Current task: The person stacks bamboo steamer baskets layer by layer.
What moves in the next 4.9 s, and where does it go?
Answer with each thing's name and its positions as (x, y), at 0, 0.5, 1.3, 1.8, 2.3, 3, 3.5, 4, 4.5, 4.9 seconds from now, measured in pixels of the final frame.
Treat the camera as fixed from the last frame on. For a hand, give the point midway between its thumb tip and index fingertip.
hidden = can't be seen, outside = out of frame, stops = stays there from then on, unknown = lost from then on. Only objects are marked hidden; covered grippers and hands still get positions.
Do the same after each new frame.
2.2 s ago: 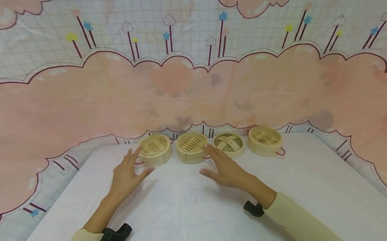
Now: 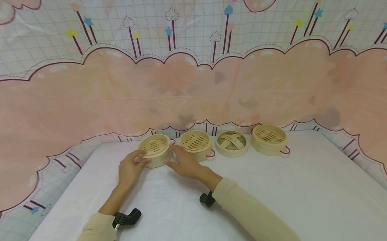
bamboo steamer basket with red handles: (155, 150) (153, 151) (150, 155) (153, 160) (159, 164) (168, 168) (181, 172) (194, 177) (196, 185) (196, 187)
left hand: (145, 156) (141, 158) (135, 161) (134, 165) (139, 169) (149, 173) (160, 178) (174, 184) (177, 192) (177, 194)
right hand: (163, 152) (159, 150) (158, 155) (159, 162) (165, 165) (178, 170) (191, 175) (206, 182) (208, 189) (209, 191)

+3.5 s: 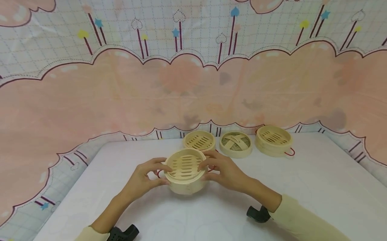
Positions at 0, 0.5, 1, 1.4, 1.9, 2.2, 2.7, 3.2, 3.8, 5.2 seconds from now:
bamboo steamer basket with red handles: (186, 171) (199, 177) (201, 184) stops
left hand: (165, 176) (179, 183) (182, 191) (182, 192) (181, 191) (182, 190) (181, 189) stops
right hand: (196, 175) (211, 181) (212, 188) (213, 190) (213, 188) (213, 188) (214, 183) (215, 174) (215, 150) (205, 151)

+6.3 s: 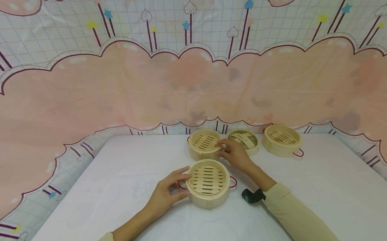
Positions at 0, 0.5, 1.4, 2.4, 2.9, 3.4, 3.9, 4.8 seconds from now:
bamboo steamer basket with red handles: (208, 183) (208, 183) (207, 183) (208, 183) (207, 187) (208, 190) (207, 193) (207, 198)
bamboo steamer basket with red handles: (204, 145) (205, 145) (211, 140) (213, 145) (212, 153) (210, 159) (208, 162) (205, 168)
left hand: (187, 185) (187, 185) (187, 185) (187, 183) (186, 184) (184, 181) (183, 178) (184, 175)
right hand: (212, 150) (213, 150) (216, 145) (220, 153) (220, 162) (219, 167) (217, 170) (214, 178)

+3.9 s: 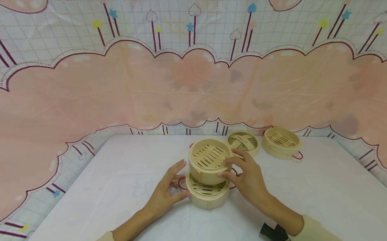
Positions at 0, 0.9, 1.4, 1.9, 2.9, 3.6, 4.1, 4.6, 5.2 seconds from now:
bamboo steamer basket with red handles: (208, 193) (207, 198) (207, 201) (208, 202) (208, 200) stops
bamboo steamer basket with red handles: (210, 161) (207, 168) (208, 171) stops
right hand: (218, 171) (215, 178) (214, 182) (213, 184) (217, 179) (217, 181) (217, 180) (219, 177) (221, 171)

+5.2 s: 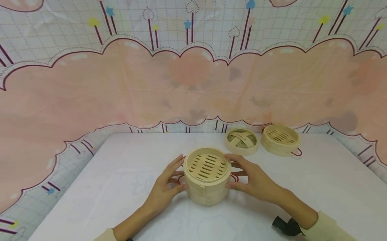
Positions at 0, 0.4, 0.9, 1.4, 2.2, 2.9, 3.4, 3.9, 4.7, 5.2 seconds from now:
left hand: (182, 173) (182, 173) (183, 173) (182, 174) (183, 173) (182, 174) (182, 174) (182, 174) (184, 178) (185, 181)

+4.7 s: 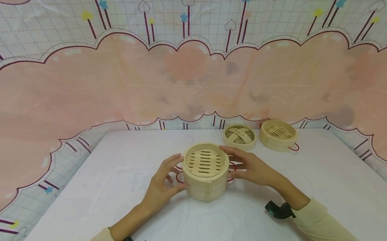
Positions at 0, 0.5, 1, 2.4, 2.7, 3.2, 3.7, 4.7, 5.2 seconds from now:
bamboo steamer basket with red handles: (278, 135) (278, 135) (278, 135) (278, 135) (277, 134) (275, 136) (280, 138) (273, 125) (267, 121)
right hand: (218, 161) (220, 161) (241, 141) (285, 138) (284, 139) (284, 140) (283, 144) (279, 134) (276, 131)

